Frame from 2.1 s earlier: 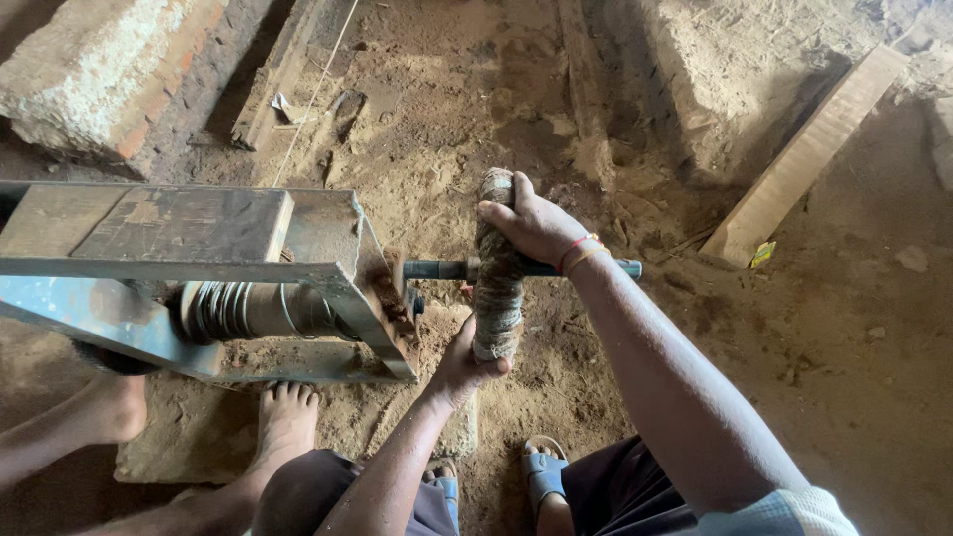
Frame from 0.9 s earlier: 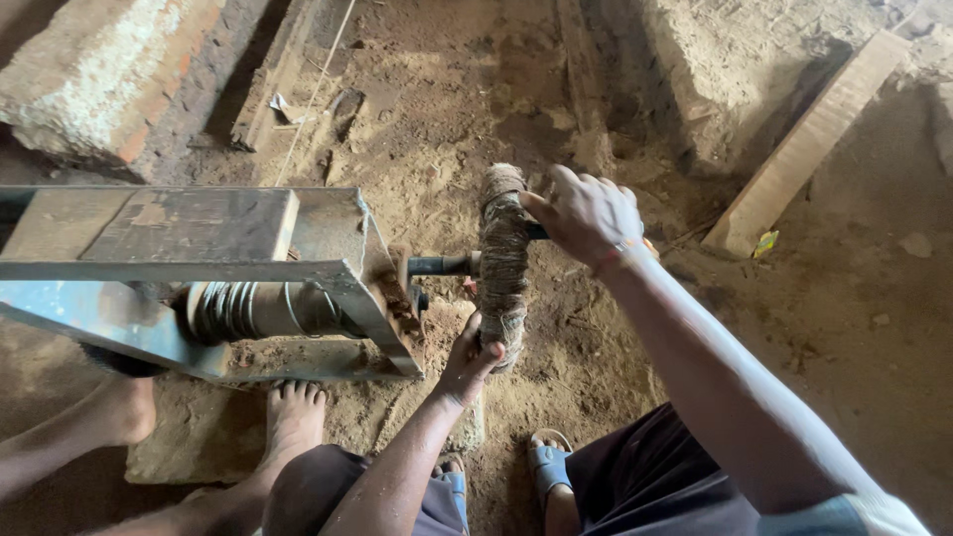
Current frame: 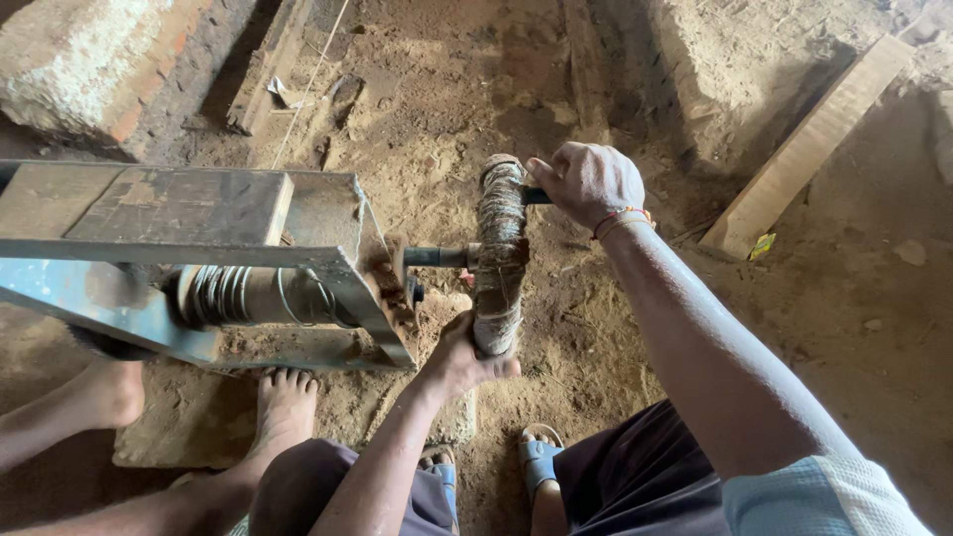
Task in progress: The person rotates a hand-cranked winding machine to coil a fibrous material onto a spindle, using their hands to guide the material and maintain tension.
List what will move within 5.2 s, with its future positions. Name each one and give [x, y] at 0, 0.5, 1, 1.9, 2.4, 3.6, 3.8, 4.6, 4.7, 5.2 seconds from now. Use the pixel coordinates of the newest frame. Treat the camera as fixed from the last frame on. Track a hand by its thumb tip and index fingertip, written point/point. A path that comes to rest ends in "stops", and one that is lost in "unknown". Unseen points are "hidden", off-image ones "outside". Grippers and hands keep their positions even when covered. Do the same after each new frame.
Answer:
left hand: [517, 373]/[494, 304] [517, 365]/[510, 328] [521, 351]/[513, 328] [528, 362]/[519, 332] [533, 356]/[518, 328] [502, 332]/[508, 338] [502, 322]/[514, 331] [509, 342]/[508, 301] [515, 335]/[516, 316] [526, 308]/[461, 252]
right hand: [530, 166]/[558, 175] [532, 150]/[558, 159] [531, 141]/[555, 153] [529, 138]/[555, 151] [529, 146]/[553, 156] [535, 175]/[547, 175] [532, 180]/[543, 182] [535, 191]/[544, 186] [535, 194]/[546, 189] [536, 200]/[545, 200]

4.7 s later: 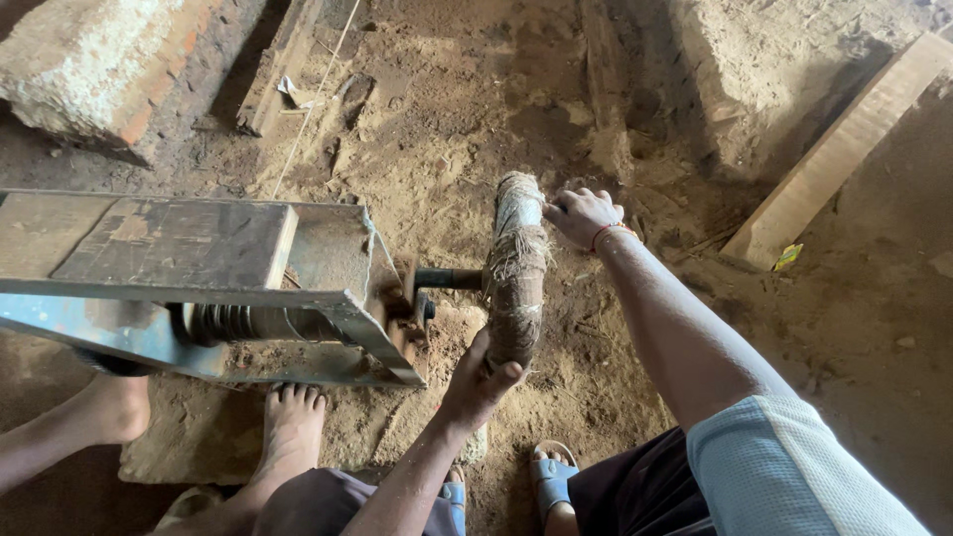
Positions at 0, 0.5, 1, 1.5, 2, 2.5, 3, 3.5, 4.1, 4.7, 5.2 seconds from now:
left hand: [520, 371]/[521, 343] [532, 346]/[464, 282] [539, 269]/[529, 190] [531, 255]/[517, 188] [542, 226]/[518, 184] [534, 212]/[518, 184] [533, 203]/[521, 189] [536, 192]/[524, 173] [532, 264]/[523, 199] [537, 223]/[525, 193] [533, 214]/[523, 196]
right hand: [543, 210]/[555, 204] [544, 215]/[553, 215] [536, 223]/[548, 215] [532, 264]/[549, 221] [535, 280]/[549, 236] [532, 282]/[549, 243] [529, 289]/[549, 258] [529, 283]/[553, 266] [538, 271]/[550, 252] [530, 309]/[550, 288] [528, 315]/[550, 307]

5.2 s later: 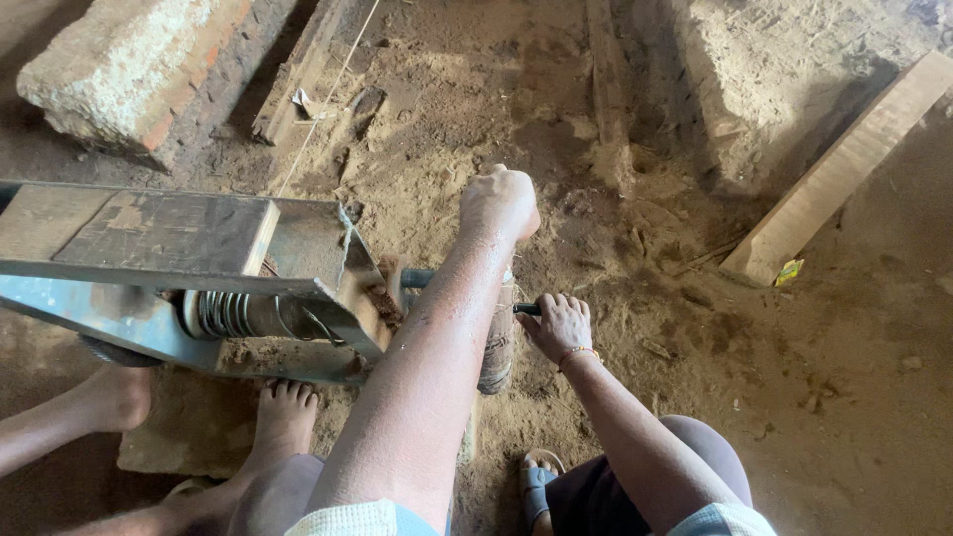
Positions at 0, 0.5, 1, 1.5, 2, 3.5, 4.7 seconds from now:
left hand: [516, 214]/[508, 197] [507, 269]/[498, 209] [515, 267]/[509, 213] [519, 247]/[514, 221] [518, 246]/[513, 219] [529, 196]/[516, 197] [521, 227]/[515, 200]
right hand: [518, 316]/[541, 309] [513, 326]/[541, 308] [518, 341]/[543, 322] [522, 355]/[547, 320] [521, 368]/[542, 338] [481, 376]/[481, 334] [495, 319]/[483, 304]

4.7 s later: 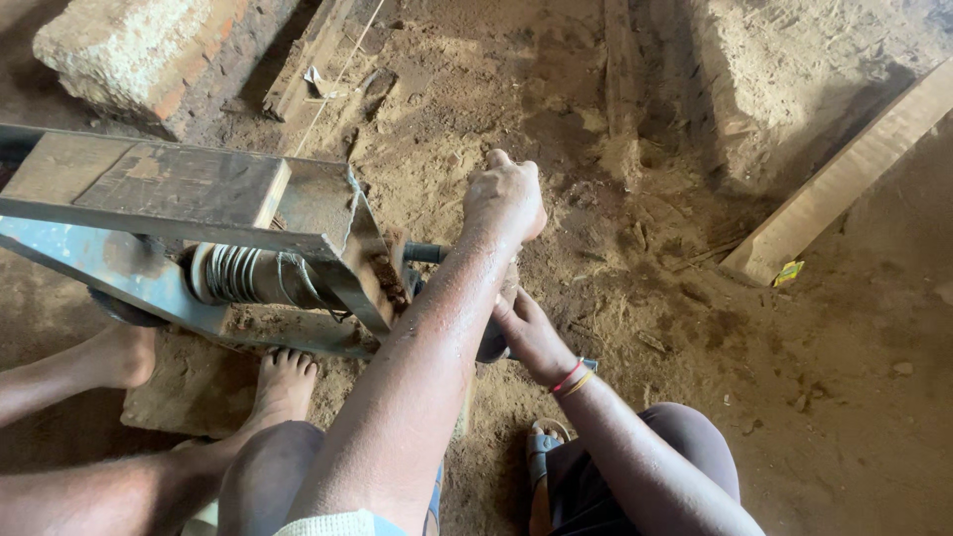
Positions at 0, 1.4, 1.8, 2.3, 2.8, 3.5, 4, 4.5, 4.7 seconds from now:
left hand: [522, 206]/[518, 180] [521, 188]/[511, 167] [529, 184]/[526, 178] [525, 183]/[523, 181] [532, 169]/[518, 169] [514, 243]/[513, 171] [518, 212]/[512, 172] [523, 200]/[515, 174] [528, 193]/[519, 171]
right hand: [492, 296]/[481, 283] [543, 369]/[544, 353] [512, 439]/[531, 403] [484, 371]/[493, 303] [483, 366]/[486, 328] [483, 339]/[477, 315] [607, 305]/[588, 258] [626, 277]/[617, 259] [615, 252]/[615, 242]

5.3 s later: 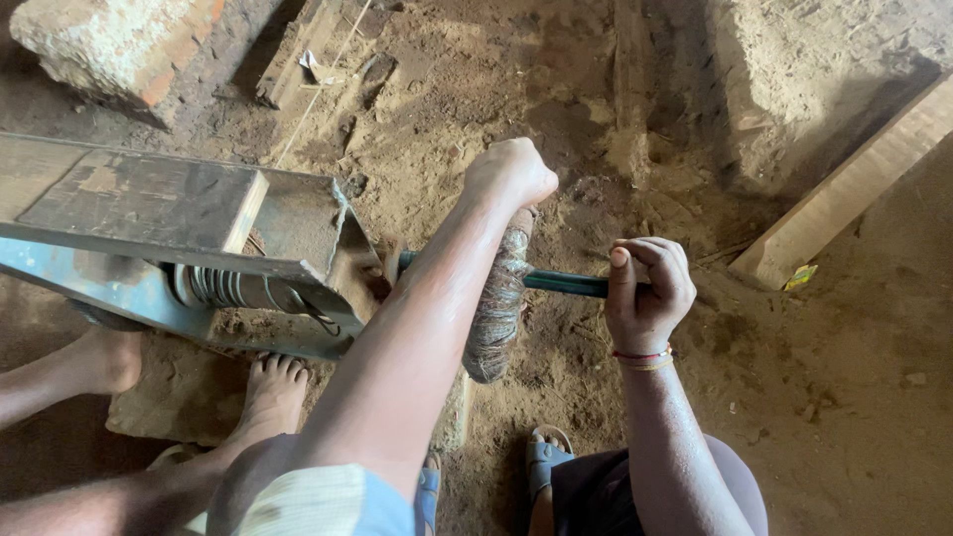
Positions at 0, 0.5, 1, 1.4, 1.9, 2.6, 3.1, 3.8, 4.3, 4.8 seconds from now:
left hand: [538, 182]/[520, 166] [471, 367]/[484, 316] [478, 374]/[488, 309] [481, 360]/[494, 308] [477, 337]/[502, 320] [497, 371]/[499, 337] [490, 365]/[498, 344] [486, 377]/[503, 318] [497, 358]/[506, 323] [499, 384]/[501, 338]
right hand: [617, 246]/[625, 247] [615, 239]/[620, 243] [609, 234]/[610, 236] [562, 205]/[588, 221] [565, 168]/[593, 186] [563, 158]/[589, 177] [568, 142]/[592, 165] [576, 129]/[597, 153] [548, 184]/[569, 178] [546, 181]/[565, 183]

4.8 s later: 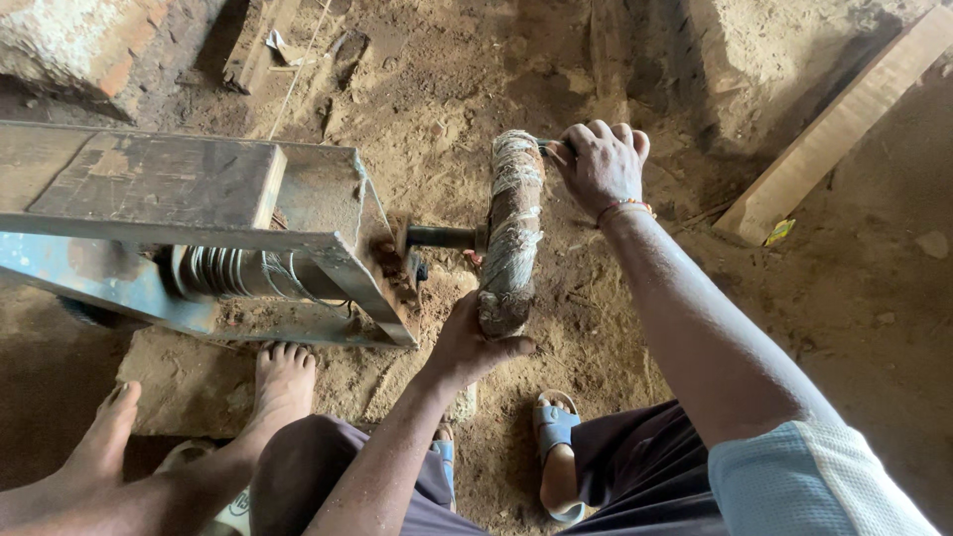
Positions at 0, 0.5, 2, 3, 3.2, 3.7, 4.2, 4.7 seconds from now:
twine-wrapped crank wheel with handle: [512, 235] [511, 233] [519, 238] [523, 234] [527, 235] [536, 239] [533, 238] [520, 247]
left hand: [526, 349]/[518, 307] [527, 340]/[516, 318] [536, 352]/[519, 313] [521, 319]/[525, 283] [513, 307]/[525, 283] [515, 334]/[515, 270] [522, 331]/[529, 317] [523, 299]/[470, 255]
right hand: [549, 147]/[567, 149] [543, 153]/[559, 145] [547, 163]/[560, 161] [551, 168]/[554, 162] [553, 178]/[559, 174] [564, 190]/[560, 179] [563, 198]/[561, 181] [544, 225]/[548, 212]

